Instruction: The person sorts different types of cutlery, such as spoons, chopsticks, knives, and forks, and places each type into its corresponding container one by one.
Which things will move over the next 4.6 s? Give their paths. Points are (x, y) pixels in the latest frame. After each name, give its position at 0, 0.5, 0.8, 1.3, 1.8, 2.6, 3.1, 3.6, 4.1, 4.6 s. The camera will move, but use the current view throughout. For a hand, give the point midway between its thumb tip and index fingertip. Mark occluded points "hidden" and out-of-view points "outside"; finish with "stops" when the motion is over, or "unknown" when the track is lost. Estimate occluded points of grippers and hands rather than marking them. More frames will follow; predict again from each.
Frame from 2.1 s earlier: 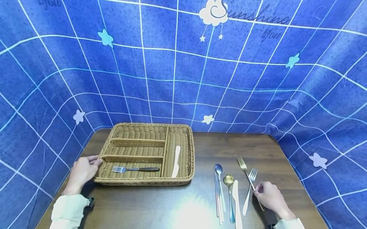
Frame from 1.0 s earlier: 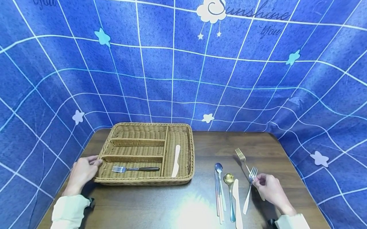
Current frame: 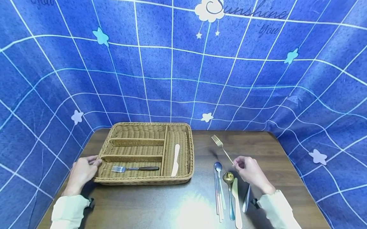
gold fork: (228, 156) (220, 155) (209, 153) (195, 160) (185, 164) (176, 174) (177, 178) (172, 177) (160, 173) (138, 167)
left hand: (96, 158) (96, 158) (95, 157) (95, 158) (98, 153) (169, 171) (172, 179) (167, 178) (157, 173) (136, 167)
right hand: (231, 166) (223, 164) (213, 162) (198, 166) (190, 170) (179, 176) (177, 179) (179, 166) (189, 162) (188, 163)

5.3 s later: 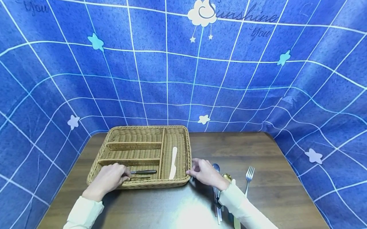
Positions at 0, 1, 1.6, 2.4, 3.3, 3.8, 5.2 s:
silver fork: (247, 188) (247, 188) (247, 188) (247, 188) (247, 188) (240, 184) (245, 180)
left hand: (126, 178) (128, 176) (102, 155) (92, 163) stops
right hand: (185, 166) (185, 166) (185, 165) (188, 164) (248, 185) (244, 189) (247, 181)

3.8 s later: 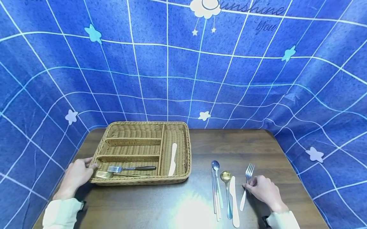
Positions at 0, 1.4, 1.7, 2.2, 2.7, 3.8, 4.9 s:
silver fork: (245, 187) (252, 181) (249, 175) (237, 167) (219, 162) (178, 168) (155, 166)
left hand: (90, 160) (90, 160) (90, 160) (90, 160) (95, 155) (173, 168) (148, 166)
right hand: (244, 187) (247, 178) (243, 174) (231, 166) (212, 160) (176, 169) (189, 158)

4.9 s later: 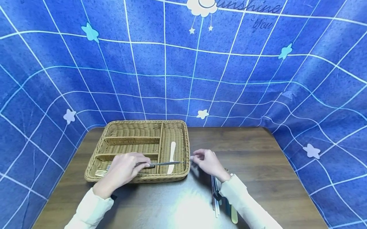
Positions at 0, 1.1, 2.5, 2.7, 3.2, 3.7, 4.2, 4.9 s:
silver fork: (154, 165) (125, 167) (127, 173) stops
cream plastic knife: (234, 213) (234, 213) (234, 213) (234, 213) (234, 213) (234, 213) (234, 213) (229, 199)
left hand: (146, 164) (118, 170) (122, 172) (124, 170) (94, 152) (89, 155) stops
right hand: (187, 156) (183, 160) (183, 160) (184, 159) (184, 159) (203, 151) (228, 166) (231, 193)

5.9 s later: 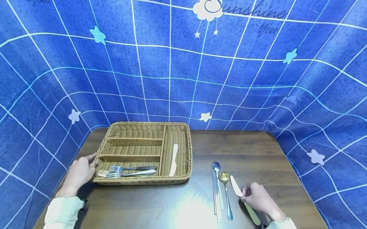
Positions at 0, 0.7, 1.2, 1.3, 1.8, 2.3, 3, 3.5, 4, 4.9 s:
cream plastic knife: (244, 200) (245, 193) (242, 187) (241, 184) (228, 174) (213, 169) (196, 168) (189, 171) (184, 173) (179, 174)
left hand: (92, 156) (92, 157) (92, 156) (92, 156) (92, 156) (92, 156) (136, 148) (174, 161) (178, 174) (175, 173)
right hand: (238, 197) (240, 192) (237, 184) (236, 182) (224, 171) (208, 167) (192, 168) (184, 171) (180, 173) (182, 163)

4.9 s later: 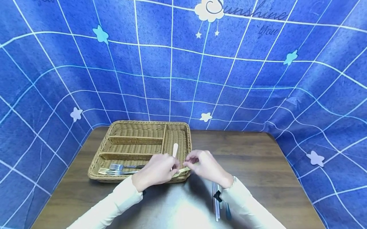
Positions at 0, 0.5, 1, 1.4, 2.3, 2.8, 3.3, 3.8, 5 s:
cream plastic knife: (178, 172) (171, 160) stops
left hand: (174, 172) (164, 162) (159, 161) (160, 161) (166, 161) (159, 158) (100, 147) (94, 154) (94, 155)
right hand: (181, 162) (191, 151) (186, 156) (186, 157) (186, 157) (186, 157) (187, 157) (186, 157) (166, 161)

